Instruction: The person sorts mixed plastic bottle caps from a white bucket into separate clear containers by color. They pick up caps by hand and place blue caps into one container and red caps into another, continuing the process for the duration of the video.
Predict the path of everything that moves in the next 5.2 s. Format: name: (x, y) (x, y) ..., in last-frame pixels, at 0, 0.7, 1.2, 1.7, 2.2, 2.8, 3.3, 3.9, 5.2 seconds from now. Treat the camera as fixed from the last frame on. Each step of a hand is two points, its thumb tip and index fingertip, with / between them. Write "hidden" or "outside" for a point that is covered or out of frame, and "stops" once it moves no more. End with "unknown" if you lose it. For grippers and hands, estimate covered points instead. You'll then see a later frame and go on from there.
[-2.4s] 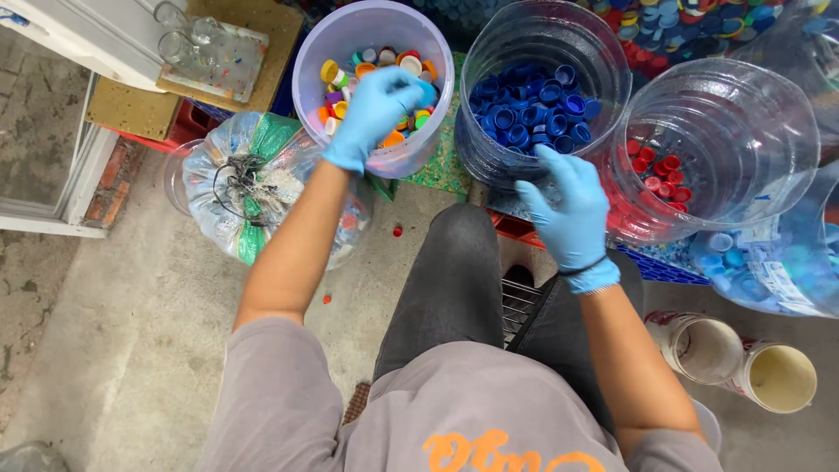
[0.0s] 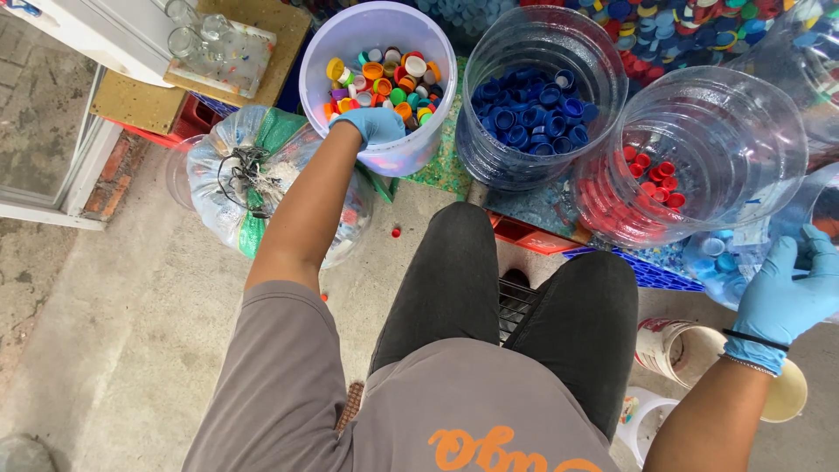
left hand: (398, 137)/(393, 141) (440, 97)/(442, 79) (609, 190)/(621, 167) (404, 89)/(406, 77) (376, 98)/(370, 91) (394, 98)/(394, 88) (400, 117)/(381, 114) (396, 116)/(384, 114) (517, 129)/(518, 137)
right hand: (790, 240)/(801, 227) (700, 212)/(724, 192) (605, 207)/(637, 177) outside (767, 243)/(780, 223) (556, 210)/(559, 188) (541, 210)/(542, 189) (546, 217)/(550, 194) (813, 201)/outside

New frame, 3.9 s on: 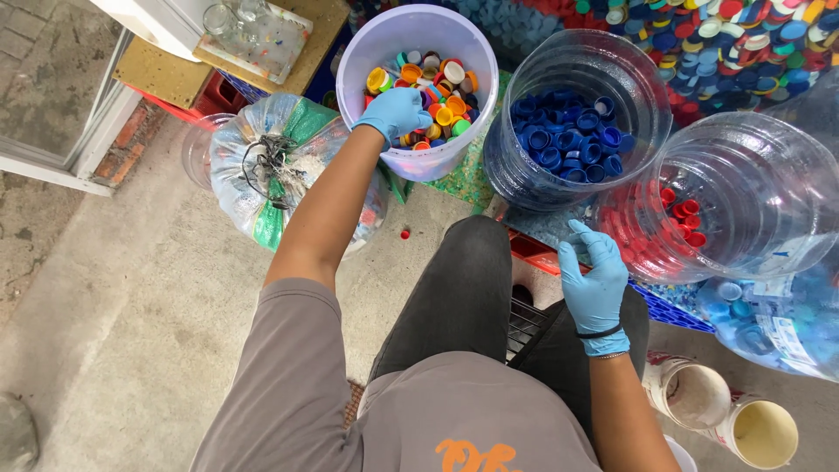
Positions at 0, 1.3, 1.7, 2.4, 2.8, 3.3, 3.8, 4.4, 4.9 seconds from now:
dark blue bottle cap: hidden hidden hidden hidden hidden (436, 102) (554, 177) hidden hidden
left hand: (424, 122)/(413, 119) (551, 154)/(551, 162) (380, 82)/(387, 76) (401, 117)/(402, 103) (410, 120)/(410, 120) (429, 99)/(422, 109) (541, 162)/(541, 169) (401, 125)/(395, 118) (409, 136)/(400, 116)
right hand: (567, 244)/(574, 221) outside outside (624, 261)/(630, 241) (609, 264)/(616, 243) (590, 254)/(602, 229) (539, 185)/(559, 156) (588, 196)/(604, 171) (584, 223)/(597, 203)

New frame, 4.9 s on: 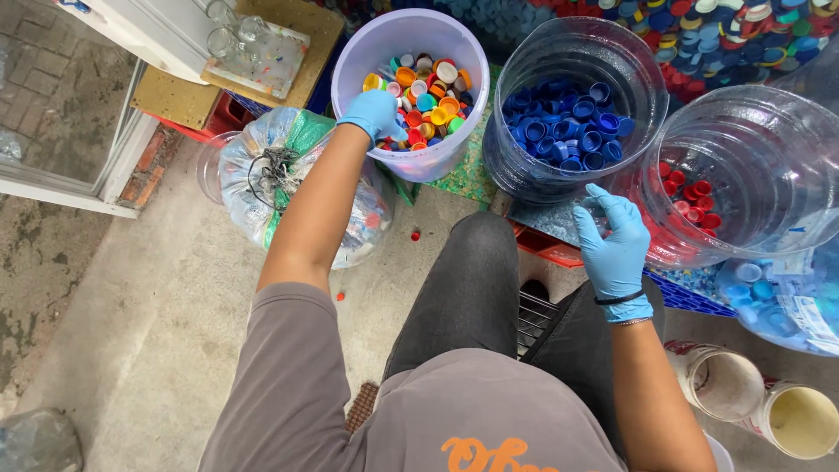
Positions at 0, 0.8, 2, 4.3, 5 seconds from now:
light blue bottle cap: (397, 132) (517, 179) hidden hidden hidden
left hand: (404, 136)/(394, 118) (519, 172)/(533, 159) (409, 125)/(412, 116) (404, 141)/(405, 138) (424, 116)/(428, 95)
right hand: (578, 208)/(589, 186) (520, 178)/(514, 162) (584, 237)/(593, 215) outside (664, 221)/(668, 205)

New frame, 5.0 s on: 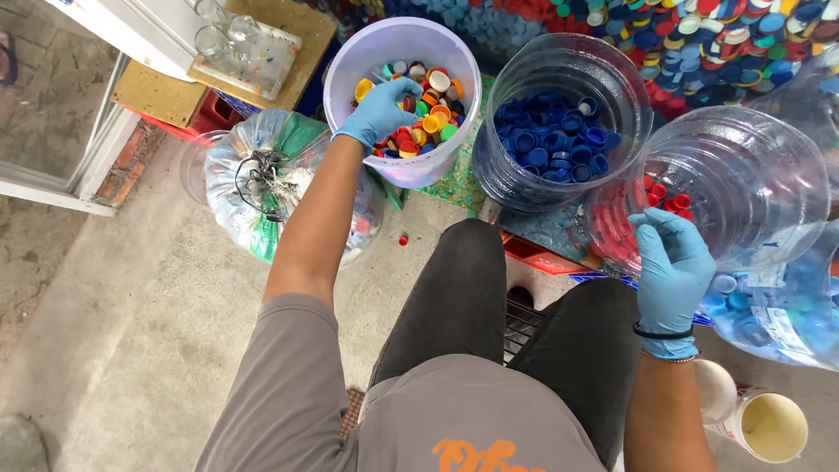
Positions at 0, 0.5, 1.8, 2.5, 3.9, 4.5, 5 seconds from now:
left hand: (415, 118)/(420, 98) (406, 69)/(410, 71) (381, 92)/(386, 88) (408, 120)/(416, 112) (606, 176)/(628, 155) (409, 87)/(415, 81) (424, 101)/(431, 97)
right hand: (645, 227)/(648, 212) (641, 237)/(643, 223) (638, 244)/(638, 232) (636, 249)/(634, 236) (610, 177)/(626, 156) outside (703, 233)/(702, 211)

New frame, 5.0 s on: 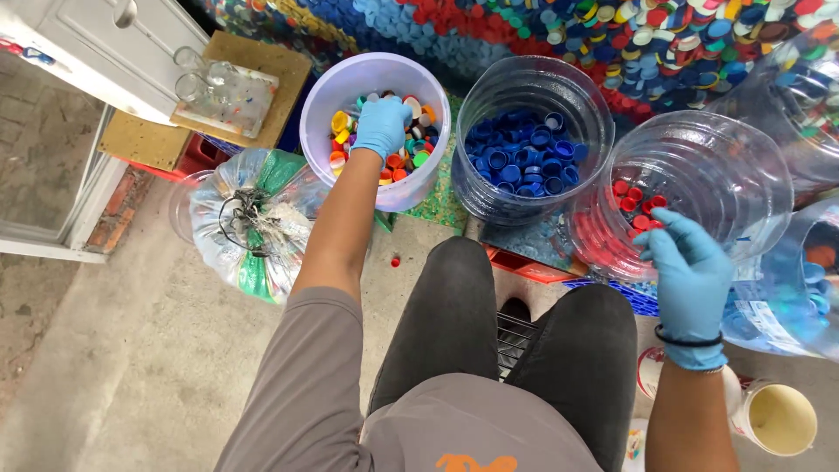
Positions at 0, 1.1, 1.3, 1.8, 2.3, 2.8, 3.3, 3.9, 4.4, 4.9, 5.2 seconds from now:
orange bottle cap: hidden (549, 205) (621, 182) hidden hidden hidden hidden hidden hidden hidden hidden
orange bottle cap: hidden (434, 114) (434, 114) (434, 114) (434, 114) (424, 111) (524, 201) (815, 117) hidden hidden hidden
orange bottle cap: hidden hidden hidden hidden hidden hidden (386, 112) (386, 112) (457, 134) (548, 162) (659, 198)
left hand: (394, 127)/(400, 123) (547, 218)/(563, 187) (571, 232)/(596, 174) (375, 139)/(379, 129) (439, 124)/(427, 112) (428, 120)/(417, 103) (528, 214)/(522, 186) (374, 122)/(376, 98) (392, 125)/(388, 111) (538, 166)/(543, 154) (620, 222)/(635, 195)
right hand: (657, 232)/(654, 211) (557, 203)/(543, 181) (621, 184)/(619, 160) outside (657, 244)/(659, 222) (620, 244)/(625, 222) (524, 210)/(523, 195) outside (666, 209)/(662, 191) (552, 225)/(593, 170) (628, 199)/(675, 159)

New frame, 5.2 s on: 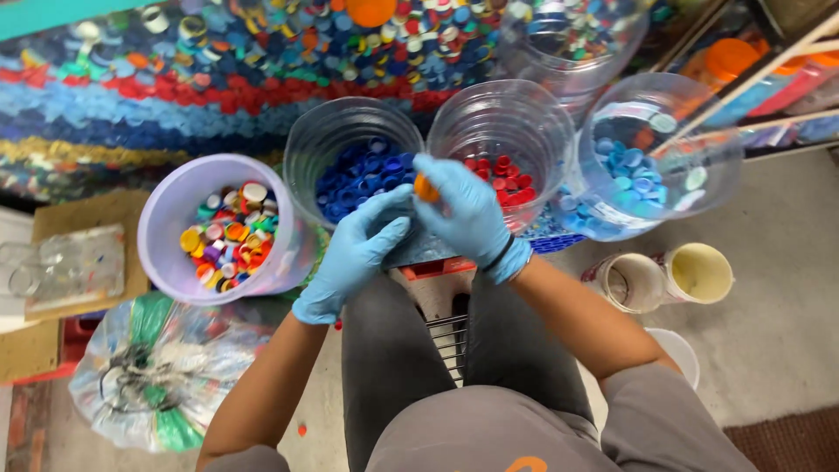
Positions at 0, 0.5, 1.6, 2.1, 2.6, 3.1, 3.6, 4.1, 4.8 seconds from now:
orange bottle cap: (426, 187) (568, 51) hidden hidden hidden hidden hidden hidden hidden
orange bottle cap: hidden hidden hidden (254, 199) (453, 134) hidden hidden hidden hidden
left hand: (409, 221)/(411, 193) (230, 239)/(216, 220) (240, 230)/(244, 215) (255, 201)/(259, 194) (385, 193)/(391, 176) (252, 267)/(248, 260) (260, 248)/(263, 248) (252, 241)/(255, 231) (265, 237)/(272, 225)
right hand: (418, 195)/(420, 153) (565, 34)/outside (453, 233)/(449, 213) (410, 242)/(408, 210) (442, 142)/(450, 116) (541, 51)/(555, 25) (467, 210)/(461, 192) (456, 226)/(455, 208) (456, 237)/(455, 220)

